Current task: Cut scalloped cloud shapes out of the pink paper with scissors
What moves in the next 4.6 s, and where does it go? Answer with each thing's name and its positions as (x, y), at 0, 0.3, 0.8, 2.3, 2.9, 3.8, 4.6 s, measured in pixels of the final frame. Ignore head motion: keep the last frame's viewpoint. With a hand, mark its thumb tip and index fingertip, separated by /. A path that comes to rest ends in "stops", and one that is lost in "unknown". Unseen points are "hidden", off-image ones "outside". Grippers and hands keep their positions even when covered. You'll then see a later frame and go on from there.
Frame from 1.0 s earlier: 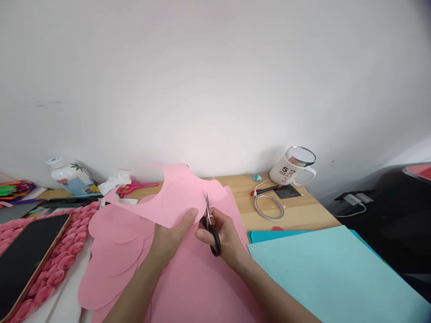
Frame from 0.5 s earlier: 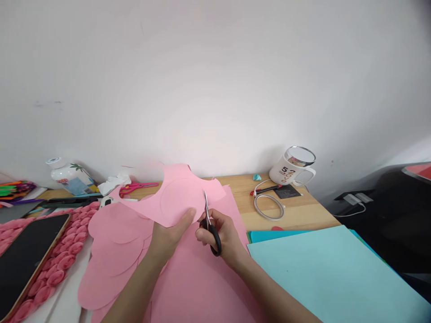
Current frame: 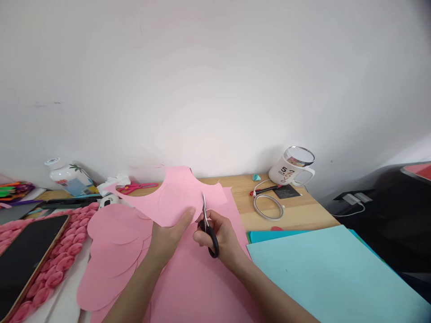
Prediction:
left hand: (193, 207)/(186, 197) (194, 208)/(188, 199) (192, 208)/(187, 200) (196, 210)/(190, 199) (193, 208)/(185, 192) (196, 209)/(185, 188) (193, 209)/(190, 201)

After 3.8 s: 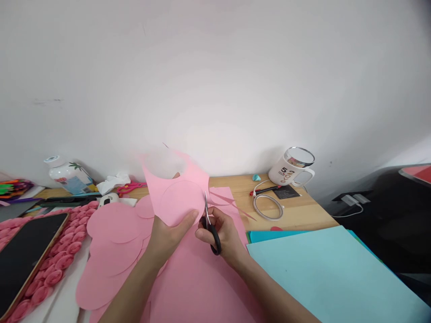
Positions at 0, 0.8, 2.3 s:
left hand: (196, 208)/(185, 187) (194, 208)/(191, 201) (195, 209)/(191, 199)

